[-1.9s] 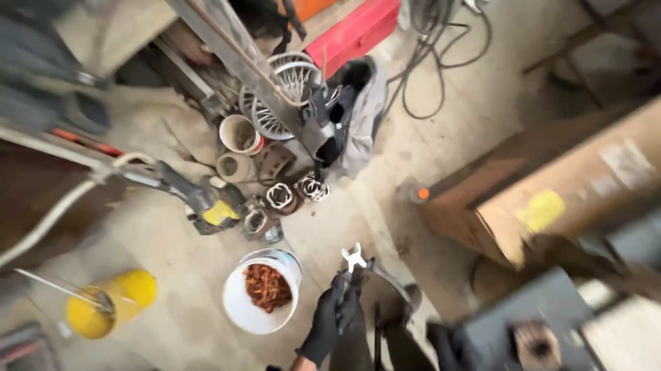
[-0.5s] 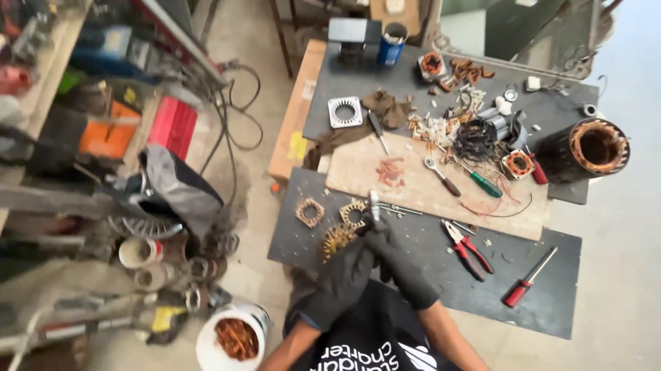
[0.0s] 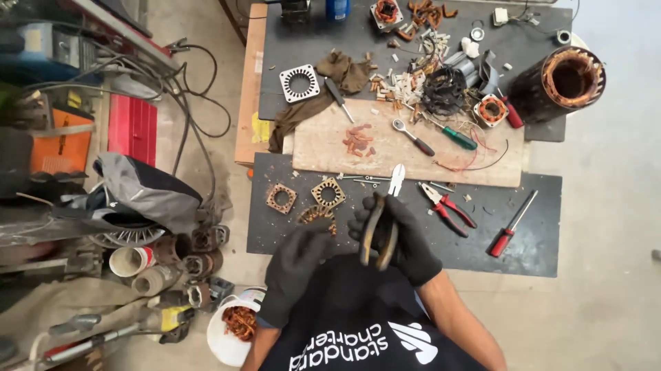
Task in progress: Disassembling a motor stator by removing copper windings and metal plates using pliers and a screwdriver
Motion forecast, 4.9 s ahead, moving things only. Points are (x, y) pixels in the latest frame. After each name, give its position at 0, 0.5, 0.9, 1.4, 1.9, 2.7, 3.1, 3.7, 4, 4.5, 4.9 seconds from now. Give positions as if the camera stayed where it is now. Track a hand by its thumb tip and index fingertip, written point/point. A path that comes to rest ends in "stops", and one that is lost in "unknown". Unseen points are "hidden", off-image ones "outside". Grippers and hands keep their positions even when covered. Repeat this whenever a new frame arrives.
black-handled diagonal cutters: (385, 213) (352, 243) (370, 231) (383, 252) (368, 243) (402, 217) stops
red-handled combination pliers: (445, 207) (445, 207) (445, 207) (445, 207) (445, 207) (445, 207) (445, 207) (445, 207) (441, 204) (441, 206) (406, 233)
round stator with copper windings: (318, 220) (318, 220) (318, 220) (318, 220) (319, 230) (307, 238) (297, 237) (307, 237) (311, 238) (334, 233) (327, 244)
left hand: (321, 238)/(328, 224) (333, 266)/(334, 248) (296, 243)/(296, 236) (283, 215)/(282, 217) (322, 209)/(317, 203) (303, 229)/(296, 211) (286, 228)/(288, 205) (302, 232)/(313, 221) (313, 229)/(316, 227) (332, 243)/(332, 224) (328, 246)/(326, 248)
right hand: (386, 197)/(368, 204) (348, 210)/(328, 220) (359, 224)/(352, 225) (377, 274)/(384, 262) (375, 260)/(369, 247) (458, 206)/(479, 201) (469, 223)/(477, 216) (430, 224)/(435, 212) (440, 219)/(453, 205) (429, 224)/(449, 212) (416, 253)/(408, 240)

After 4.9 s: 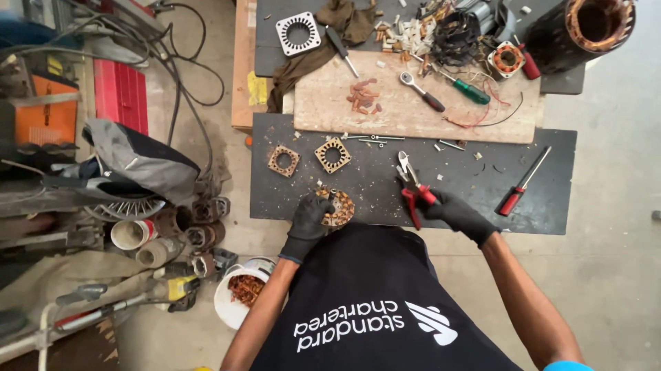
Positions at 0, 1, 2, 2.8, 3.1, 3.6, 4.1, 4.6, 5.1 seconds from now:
red-handled combination pliers: (416, 193) (375, 221) (366, 213) (374, 188) (408, 173) (457, 170) (451, 173) stops
long red-handled screwdriver: (524, 182) (524, 182) (524, 182) (524, 182) (524, 182) (524, 182) (529, 172) (378, 220) (373, 212)
round stator with copper windings: (334, 207) (340, 205) (336, 200) (340, 168) (338, 174) (340, 189) (333, 193) (336, 199) (333, 194)
left hand: (336, 209)/(334, 211) (352, 215)/(343, 192) (338, 189)/(331, 189) (333, 174)/(338, 157) (334, 175)/(336, 163) (333, 189)/(333, 178) (335, 187)/(334, 182) (333, 198)/(335, 189) (329, 191)/(336, 182)
right hand: (426, 213)/(418, 201) (400, 227)/(381, 231) (384, 226)/(371, 226) (376, 219)/(378, 199) (401, 198)/(412, 182) (451, 184)/(462, 182) (514, 183)/(516, 181) (389, 232)/(380, 217) (385, 230)/(375, 214)

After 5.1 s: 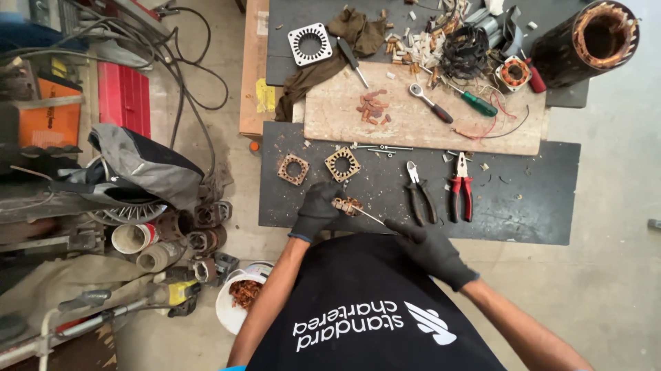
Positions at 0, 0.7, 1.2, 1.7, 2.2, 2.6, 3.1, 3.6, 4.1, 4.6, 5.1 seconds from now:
red-handled combination pliers: (461, 185) (461, 185) (461, 185) (461, 185) (461, 185) (461, 185) (461, 185) (469, 182) (434, 225) (320, 281) (325, 270)
long red-handled screwdriver: (386, 225) (384, 217) (392, 209) (388, 214) (390, 212) (380, 211) (517, 196) (496, 204) stops
round stator with copper windings: (347, 206) (347, 196) (348, 192) (351, 189) (352, 188) (345, 191) (343, 187) (353, 199) (344, 212) (332, 222) (327, 221)
left hand: (342, 203)/(348, 193) (348, 189)/(346, 184) (356, 201)/(347, 186) (358, 193)/(346, 185) (355, 198)/(343, 188) (355, 196)/(335, 184) (344, 199)/(333, 187) (348, 208)/(342, 191) (345, 224)/(344, 195) (329, 233)/(329, 219) (329, 221)/(326, 225)
right hand: (397, 242)/(388, 226) (383, 233)/(386, 216) (396, 220)/(393, 204) (387, 226)/(388, 210) (388, 222)/(389, 206) (380, 218)/(380, 202) (505, 216)/(516, 200) (449, 200)/(467, 196) (429, 247)/(426, 232) (327, 304)/(325, 275) (323, 299)/(320, 274)

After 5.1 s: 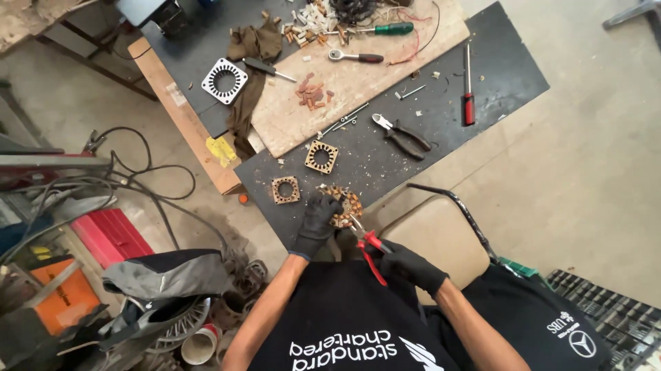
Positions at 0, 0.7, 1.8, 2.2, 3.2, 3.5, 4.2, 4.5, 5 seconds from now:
red-handled combination pliers: (369, 243) (338, 259) (330, 259) (338, 263) (330, 257) (331, 259) (321, 246) (325, 249) (323, 262)
round stator with copper windings: (342, 206) (324, 215) (331, 222) (332, 223) (332, 215) (337, 214) (341, 204) stops
left hand: (343, 205)/(343, 210) (312, 215)/(309, 220) (375, 213)/(384, 203) (366, 207)/(378, 193) (357, 191)/(385, 180) (339, 197)/(350, 188) (335, 196)/(350, 193) (334, 196)/(346, 191) (340, 201)/(350, 187)
right hand: (385, 270)/(369, 253) (336, 271)/(337, 269) (317, 262)/(330, 256) (327, 264)/(338, 256) (320, 259)/(327, 252) (322, 260)/(322, 264) (317, 258)/(313, 258) (312, 251)/(316, 259) (319, 278)/(313, 274)

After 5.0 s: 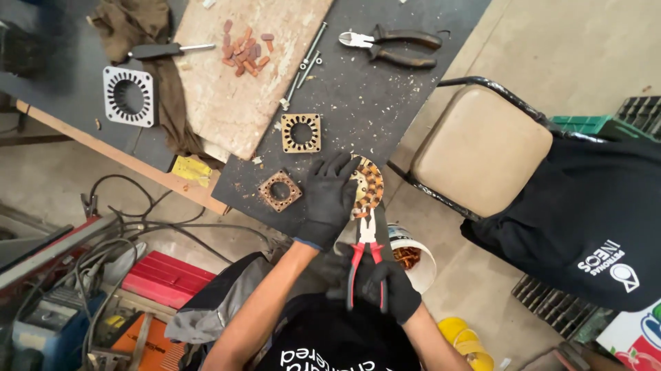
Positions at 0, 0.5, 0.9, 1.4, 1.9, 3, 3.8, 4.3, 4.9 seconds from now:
red-handled combination pliers: (368, 255) (379, 253) (376, 245) (378, 242) (377, 242) (385, 234) (391, 228) (376, 233) (398, 215)
round stator with copper windings: (359, 187) (362, 187) (364, 189) (365, 190) (358, 195) (359, 200) (356, 195) (355, 198) (358, 179)
left hand: (356, 182)/(360, 157) (355, 186)/(365, 159) (361, 197)/(367, 165) (365, 192)/(369, 162) (351, 191)/(356, 168) (371, 167)/(384, 132) (363, 159)/(377, 124) (373, 163)/(391, 128) (385, 137)/(395, 104)
right hand: (372, 276)/(363, 273) (380, 274)/(347, 249) (374, 263)/(361, 250) (365, 254)/(368, 256) (370, 253)/(375, 255) (381, 245)/(391, 237) (390, 240)/(400, 236) (372, 238)/(378, 238) (392, 231)/(402, 240)

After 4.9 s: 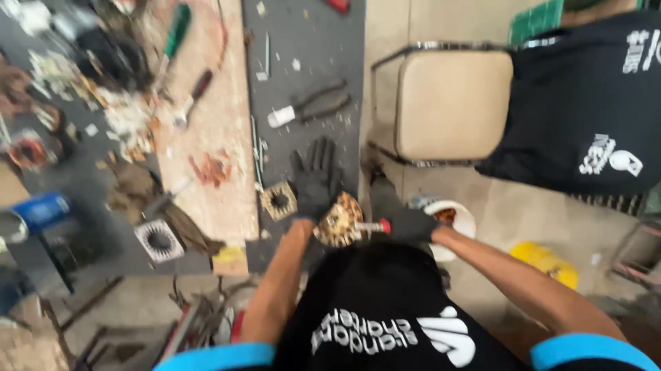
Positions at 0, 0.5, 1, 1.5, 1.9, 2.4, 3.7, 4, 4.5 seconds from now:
red-handled combination pliers: (383, 226) (385, 239) (384, 237) (378, 239) (371, 246) (374, 250) (365, 260) (364, 263) (371, 262)
round stator with copper windings: (337, 218) (340, 227) (344, 234) (341, 234) (338, 234) (348, 230) (342, 215) (341, 216) (341, 226)
left hand: (340, 176)/(332, 148) (342, 174)/(331, 146) (322, 195)/(315, 172) (327, 199)/(322, 167) (334, 186)/(332, 168) (357, 224)/(352, 209) (342, 211)/(343, 193) (340, 209)/(342, 191) (346, 222)/(337, 201)
right hand: (383, 243)/(398, 242) (384, 243)/(394, 239) (381, 241)/(388, 234) (376, 243)/(380, 234) (369, 253)/(374, 245) (366, 261)/(375, 263) (363, 250)/(369, 255) (358, 242)/(364, 251) (363, 240)/(367, 256)

